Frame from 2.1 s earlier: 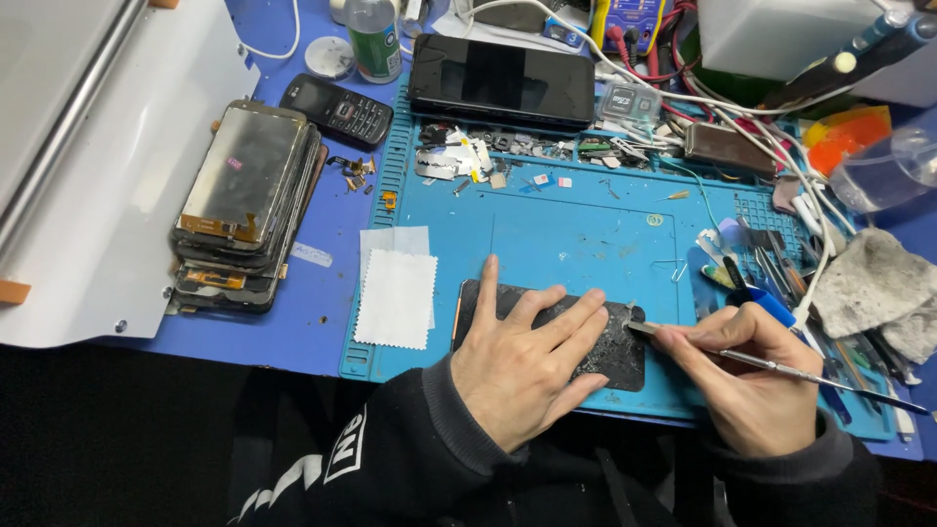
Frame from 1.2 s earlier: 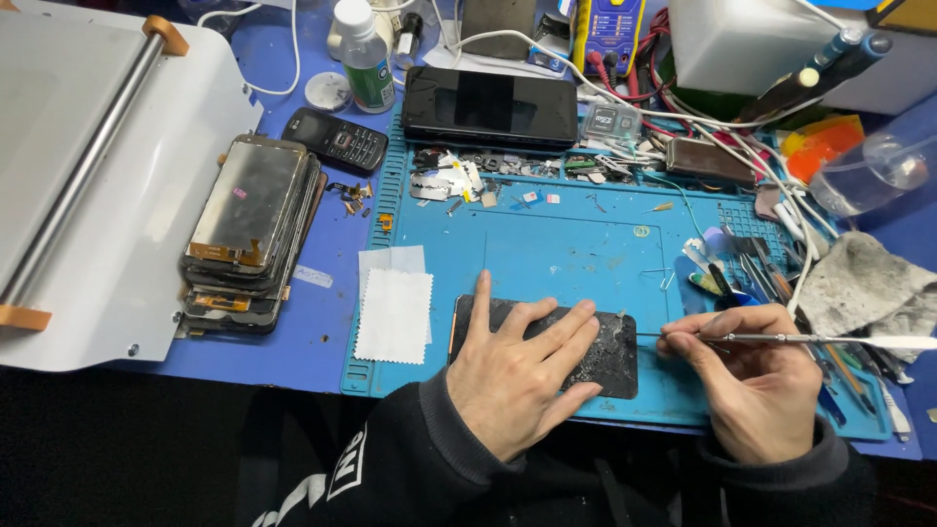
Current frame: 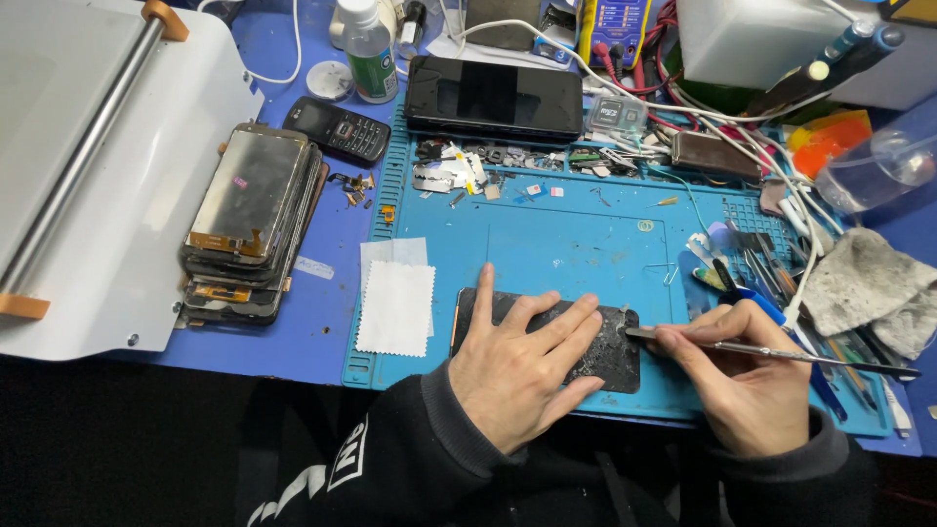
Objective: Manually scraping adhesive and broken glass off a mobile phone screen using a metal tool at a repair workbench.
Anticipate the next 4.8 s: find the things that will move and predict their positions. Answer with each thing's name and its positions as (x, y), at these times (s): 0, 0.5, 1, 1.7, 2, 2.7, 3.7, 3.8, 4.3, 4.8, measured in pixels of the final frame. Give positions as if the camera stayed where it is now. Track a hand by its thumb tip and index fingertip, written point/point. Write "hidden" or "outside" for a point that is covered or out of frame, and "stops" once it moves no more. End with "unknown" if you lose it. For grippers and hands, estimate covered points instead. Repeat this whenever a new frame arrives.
long metal scraper tool: (764, 351) (763, 350) (774, 339) (747, 366) stops
left hand: (596, 389)/(594, 318) (597, 392)/(595, 321) (597, 397)/(593, 326) (592, 403)/(588, 329) stops
right hand: (666, 338)/(688, 342) (669, 339)/(689, 340) (694, 336)/(718, 322) (678, 342)/(719, 346) (673, 339)/(713, 341) (667, 342)/(708, 348) stops

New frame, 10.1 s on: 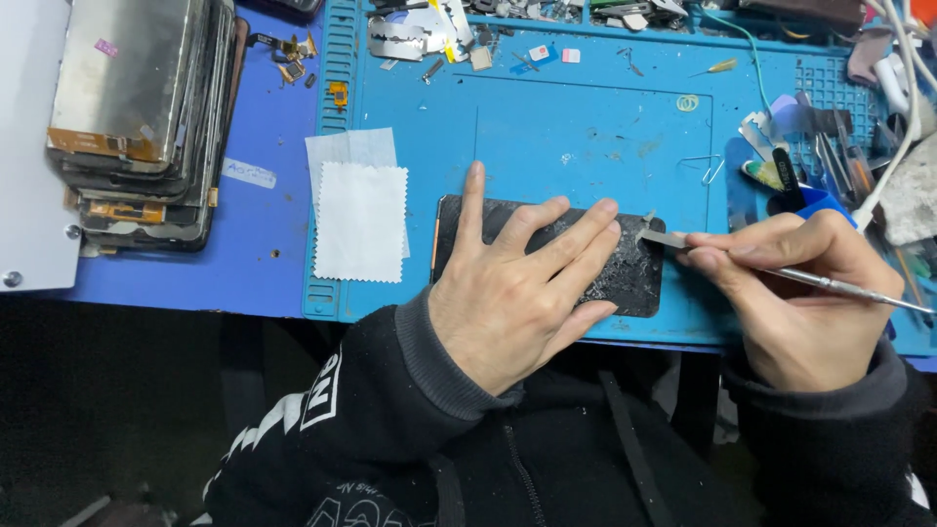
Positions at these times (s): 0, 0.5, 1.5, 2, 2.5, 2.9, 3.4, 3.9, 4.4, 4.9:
long metal scraper tool: (808, 278) (833, 276) (830, 277) (814, 275) (805, 279) (806, 277) (791, 280) stops
right hand: (709, 250)/(764, 268) (716, 238)/(761, 263) (706, 253)/(744, 264) stops

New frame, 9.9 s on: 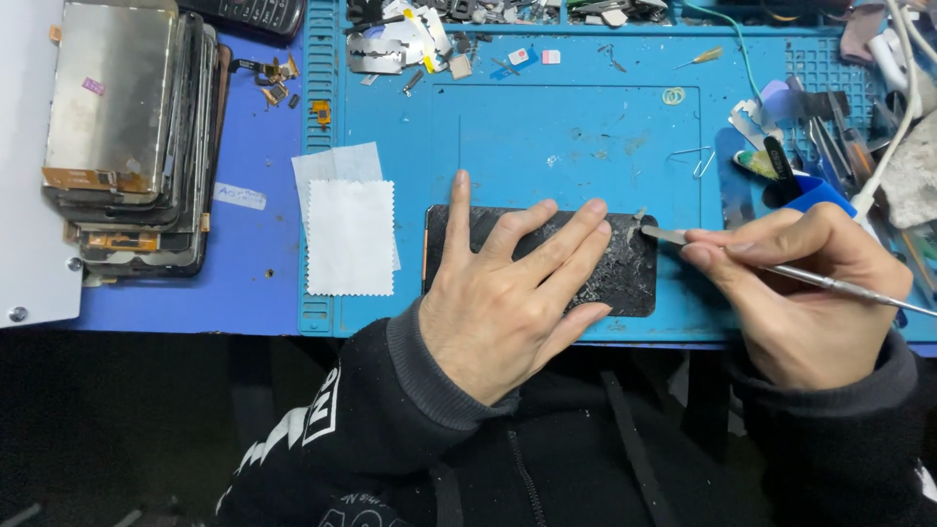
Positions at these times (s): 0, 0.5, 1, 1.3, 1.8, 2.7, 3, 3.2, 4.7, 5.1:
long metal scraper tool: (808, 278) (801, 282) (801, 291) (810, 295) (803, 297) (852, 288) (837, 291) (829, 305) (797, 303) (797, 305)
right hand: (705, 247)/(752, 267) (694, 249)/(742, 264) (692, 250)/(741, 269) (696, 246)/(736, 270) (690, 253)/(727, 270) (723, 252)/(768, 237) (715, 261)/(755, 253) (714, 260)/(761, 254) (694, 249)/(744, 267) (691, 254)/(738, 269)

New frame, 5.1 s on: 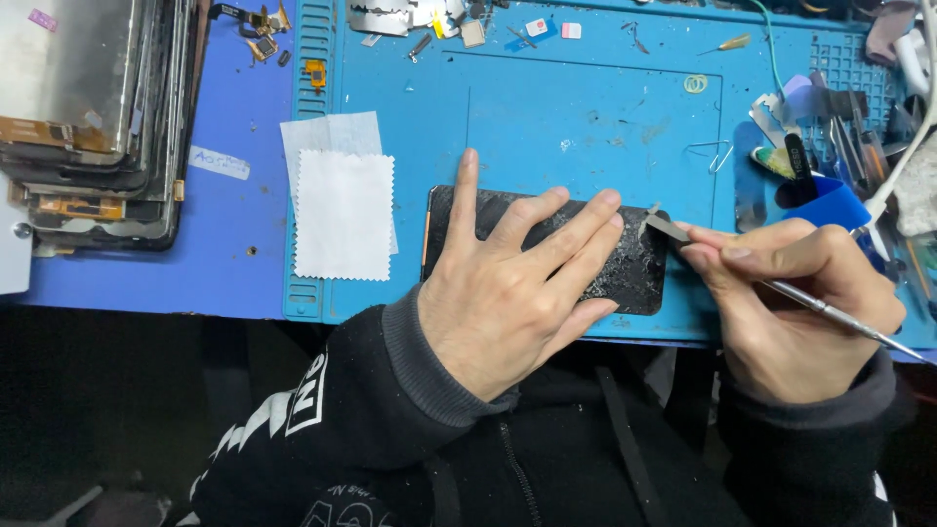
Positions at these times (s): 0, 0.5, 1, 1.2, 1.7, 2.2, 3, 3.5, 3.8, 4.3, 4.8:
long metal scraper tool: (807, 300) (809, 296) (813, 298) (803, 303) (802, 312) (800, 318) (792, 322) (788, 334) (786, 336) (770, 336) (785, 335)
right hand: (701, 244)/(749, 262) (706, 243)/(759, 264) (706, 249)/(755, 270) (698, 249)/(749, 267) (698, 252)/(746, 277) (694, 255)/(742, 277) (684, 252)/(730, 278) (680, 252)/(722, 279) (677, 254)/(726, 280) (673, 248)/(720, 276) (676, 249)/(722, 273)

